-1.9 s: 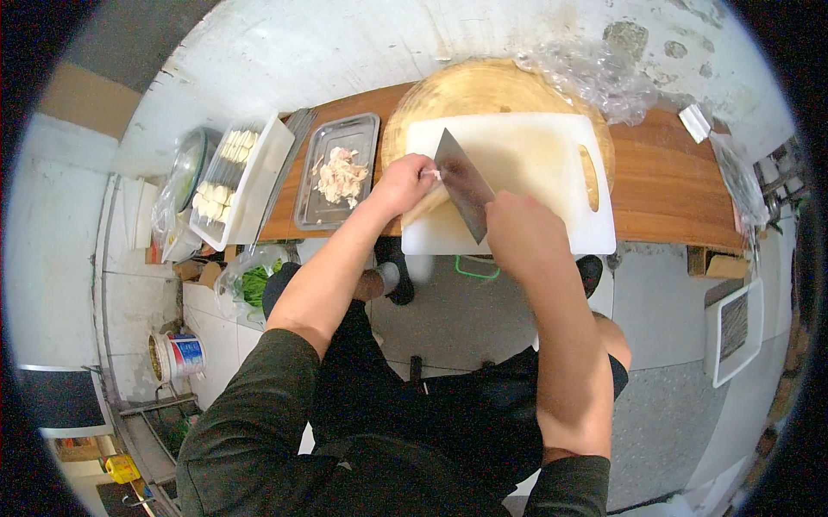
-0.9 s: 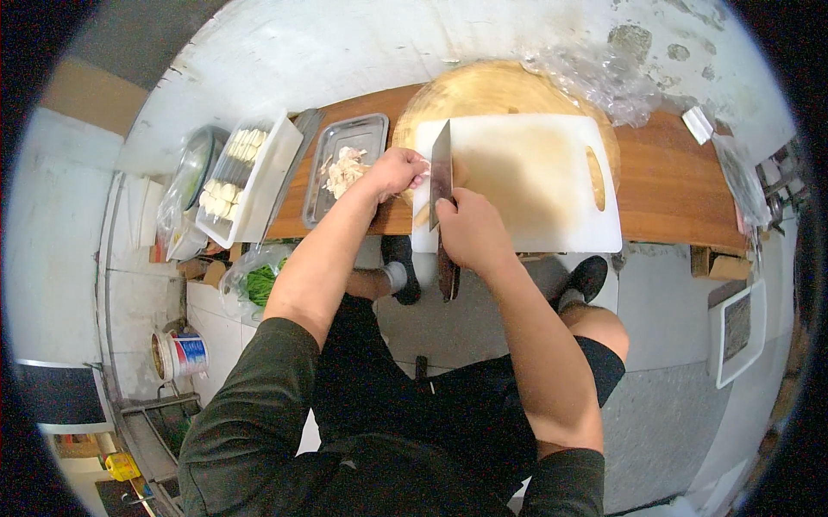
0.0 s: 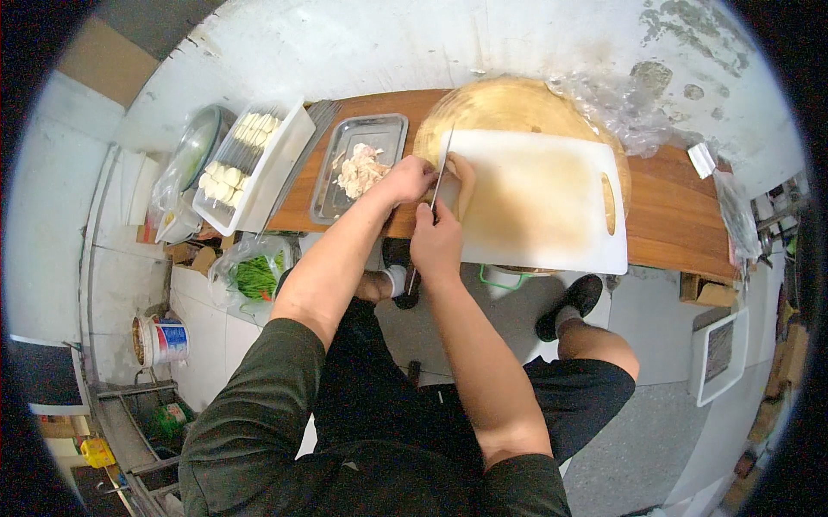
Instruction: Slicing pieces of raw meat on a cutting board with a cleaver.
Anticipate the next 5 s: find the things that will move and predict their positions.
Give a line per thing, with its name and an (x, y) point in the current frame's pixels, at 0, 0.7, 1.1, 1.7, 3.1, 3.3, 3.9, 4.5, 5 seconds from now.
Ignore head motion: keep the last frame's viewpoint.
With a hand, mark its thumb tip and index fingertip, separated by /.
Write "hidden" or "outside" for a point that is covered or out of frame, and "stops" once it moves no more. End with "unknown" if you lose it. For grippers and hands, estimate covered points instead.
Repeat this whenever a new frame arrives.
cleaver with wooden handle: (440, 178) (499, 170) (582, 195) (595, 189) (540, 223) (539, 222) (533, 240) (541, 242) (575, 232)
long piece of raw poultry: (464, 181) (473, 201) (473, 201) (475, 187) (503, 183) (501, 187) (493, 187) (499, 193) (506, 212)
left hand: (440, 175)/(431, 179) (421, 161)/(434, 161) outside (476, 220)/(459, 210) (493, 209)/(480, 203) (478, 209)/(484, 192) (472, 220)/(477, 188) (485, 221)/(484, 202) (520, 207)/(524, 177)
right hand: (427, 204)/(429, 200) (511, 195)/(497, 199) (603, 227)/(588, 220) (612, 225)/(599, 214) (558, 249)/(546, 261) (563, 246)/(553, 257) (561, 264)/(551, 279) (573, 272)/(564, 286) (601, 267)/(589, 272)

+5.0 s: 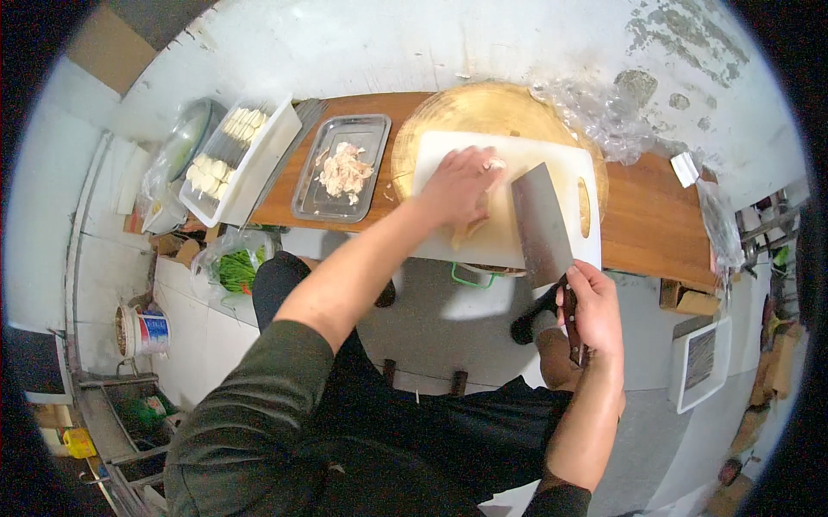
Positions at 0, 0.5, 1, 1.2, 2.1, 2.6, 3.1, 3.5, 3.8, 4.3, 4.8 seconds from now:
cleaver with wooden handle: (543, 231) (588, 219) (557, 233) (545, 244) (538, 232) (573, 244) (526, 265) (515, 259) (516, 262) (495, 259) (490, 250)
long piece of raw poultry: (476, 211) (476, 215) (482, 198) (495, 206) (488, 195) (474, 220) (477, 220) (479, 218) (482, 211) (473, 204) (463, 204)
left hand: (492, 207)/(497, 178) (472, 204)/(456, 189) (470, 197)/(466, 185) (491, 210)/(490, 205) (479, 205)/(485, 197) (495, 217)/(509, 212) (480, 232)/(504, 204) (474, 243)/(504, 204) (472, 224)/(485, 198) (470, 227)/(469, 208) (465, 243)/(461, 223)
right hand: (570, 266)/(558, 271) (606, 256)/(590, 257) (576, 270)/(562, 276) (565, 281)/(553, 283) (562, 261)/(556, 258) (595, 287)/(583, 285) (553, 309)/(540, 307) (544, 298)/(530, 301) (540, 300)/(526, 308) (522, 294)/(505, 303) (502, 301)/(513, 303)

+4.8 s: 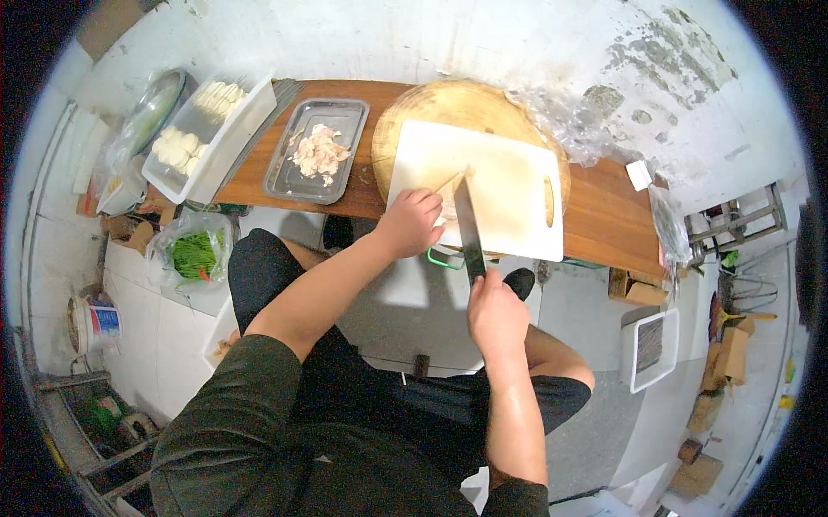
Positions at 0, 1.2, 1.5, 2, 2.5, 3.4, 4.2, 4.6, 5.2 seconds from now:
cleaver with wooden handle: (470, 233) (453, 244) (453, 242) (449, 233) (450, 228) (452, 238) stops
long piece of raw poultry: (444, 190) (453, 207) (456, 207) (451, 201) (458, 189) (449, 202) (446, 209) stops
left hand: (442, 227)/(439, 208) (464, 195)/(468, 196) (476, 210)/(473, 199) (473, 207)/(470, 190) (437, 165)/(432, 163) (452, 268)/(447, 276) (452, 253)/(460, 252) (458, 255)/(463, 261) (461, 254)/(467, 258)
right hand: (481, 280)/(490, 282) (467, 308)/(475, 274) (463, 301)/(471, 268) (446, 279)/(467, 256) (447, 275)/(466, 254) (464, 279)/(479, 259) (474, 291)/(484, 270) stops

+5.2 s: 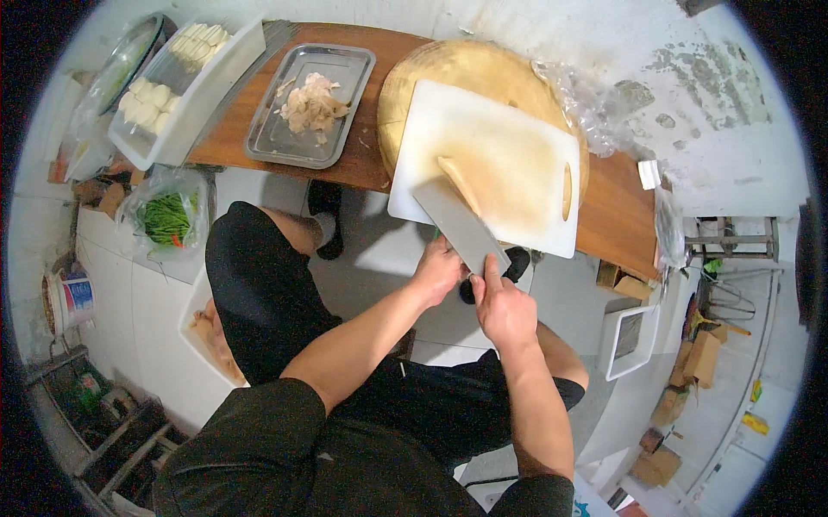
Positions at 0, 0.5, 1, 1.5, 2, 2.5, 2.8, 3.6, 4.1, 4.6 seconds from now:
cleaver with wooden handle: (462, 227) (471, 208) (462, 222) (472, 198) (479, 180) (484, 166) (486, 164) (509, 205) (523, 212) (525, 213)
long piece of raw poultry: (459, 185) (458, 233) (464, 185) (456, 222) (459, 214) (459, 207) (453, 202) (435, 164) (465, 150) (457, 136)
left hand: (468, 239)/(474, 243) (470, 239)/(471, 254) (464, 233)/(467, 247) (460, 235)/(464, 248) (455, 232)/(458, 245) (451, 237)/(451, 251) (446, 233)/(447, 246) (425, 161)/(401, 161) (458, 128)/(462, 122) (451, 185)/(457, 177)
right hand: (478, 279)/(493, 256) (481, 258)/(500, 236) (479, 273)/(492, 251) (486, 248)/(504, 227) (493, 224)/(507, 210) (491, 207)/(506, 197) (497, 202)/(508, 195) (527, 249)/(541, 232) (537, 257)/(551, 241) (539, 259)/(551, 244)

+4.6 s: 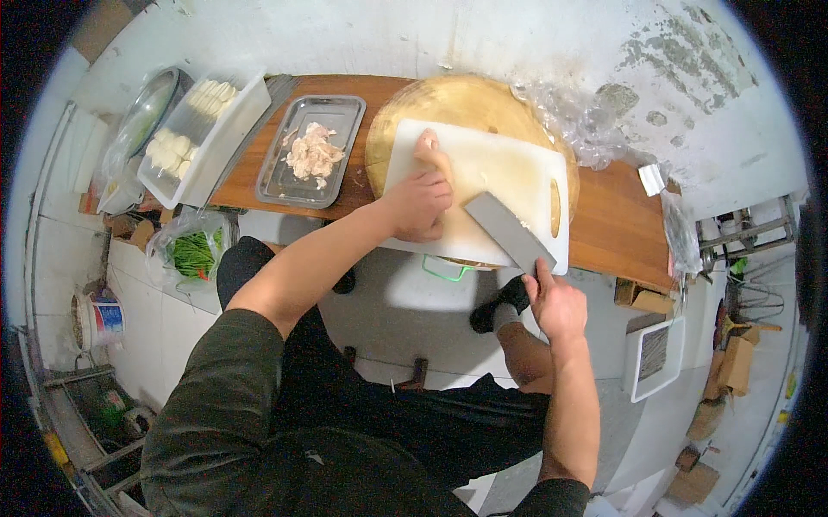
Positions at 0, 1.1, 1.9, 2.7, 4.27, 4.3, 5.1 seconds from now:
cleaver with wooden handle: (511, 234) (478, 231) (469, 220) (443, 223) (445, 212) (446, 213) (452, 213)
long piece of raw poultry: (439, 168) (458, 164) (450, 168) (446, 173) (448, 170) stops
left hand: (437, 215)/(442, 206) (439, 189)/(443, 160) (432, 211)/(435, 207) (431, 223)/(423, 209) (429, 227)/(424, 216) (428, 226)/(423, 215) (425, 218)/(424, 213)
right hand: (529, 278)/(542, 262) (501, 274)/(512, 260) (498, 256)/(501, 267) (464, 260)/(478, 269) (455, 252)/(476, 239) stops

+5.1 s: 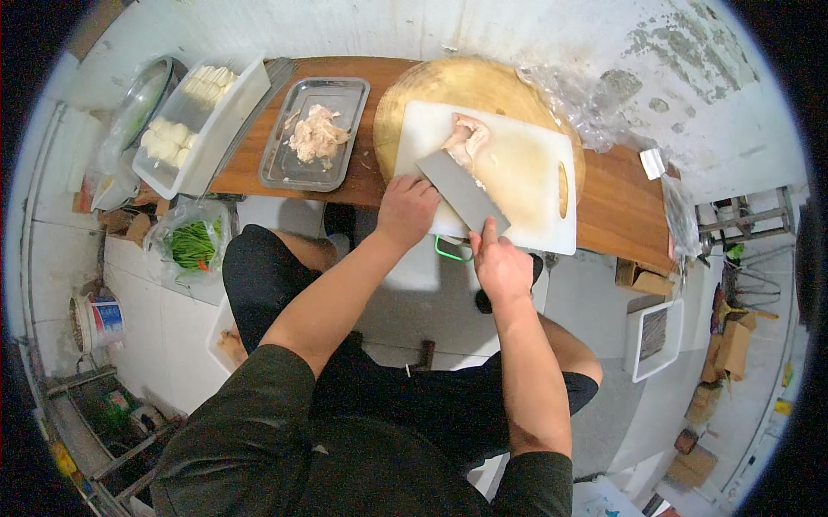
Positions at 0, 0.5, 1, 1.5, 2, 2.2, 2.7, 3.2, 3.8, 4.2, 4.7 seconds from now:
cleaver with wooden handle: (464, 195) (461, 198) (460, 195) (463, 183) (459, 212) (461, 208) (462, 207) (457, 211) (461, 201) (455, 207) (464, 201)
long piece of raw poultry: (462, 149) (461, 149) (458, 146) (466, 143) (457, 163) (456, 161) (456, 161) (456, 174) stops
left hand: (437, 200)/(436, 195) (437, 201)/(437, 193) (436, 200)/(437, 195) (435, 195)/(438, 191) (431, 231)/(434, 222) (431, 234)/(435, 223) (428, 240)/(434, 229) (421, 249)/(427, 240) (421, 248)/(432, 236) (401, 233)/(407, 227) (425, 231)/(428, 216)
right hand: (474, 236)/(493, 224) (471, 237)/(490, 225) (470, 234)/(489, 222) (470, 221)/(491, 211) (466, 255)/(488, 238) (468, 250)/(489, 234) (469, 250)/(492, 233) (466, 254)/(486, 237) (472, 240)/(490, 222) (470, 248)/(487, 232) (482, 238)/(490, 232)

